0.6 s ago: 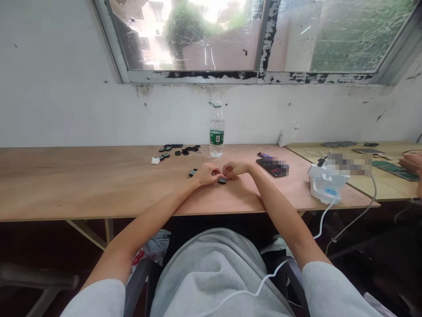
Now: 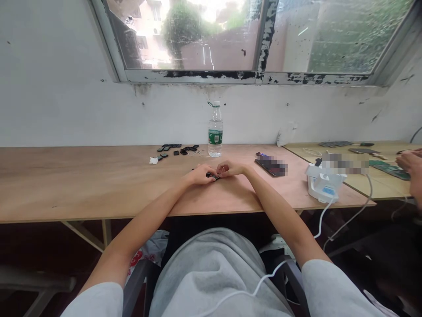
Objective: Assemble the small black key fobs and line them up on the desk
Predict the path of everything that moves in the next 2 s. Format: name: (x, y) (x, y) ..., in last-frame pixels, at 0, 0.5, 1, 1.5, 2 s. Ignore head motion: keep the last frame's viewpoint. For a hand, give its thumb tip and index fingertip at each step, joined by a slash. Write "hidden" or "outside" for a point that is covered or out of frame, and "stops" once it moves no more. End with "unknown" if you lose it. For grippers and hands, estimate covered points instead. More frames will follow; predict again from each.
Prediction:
small black key fob: (215, 177) (214, 176) (213, 174) (206, 174) (206, 174)
left hand: (215, 180)/(219, 178) (217, 181)/(218, 178) (215, 181)/(214, 177) (204, 161)/(201, 163) unknown
right hand: (221, 177)/(217, 175) (219, 177)/(219, 173) (226, 171)/(224, 169) (229, 163)/(228, 163) (233, 161)/(232, 162)

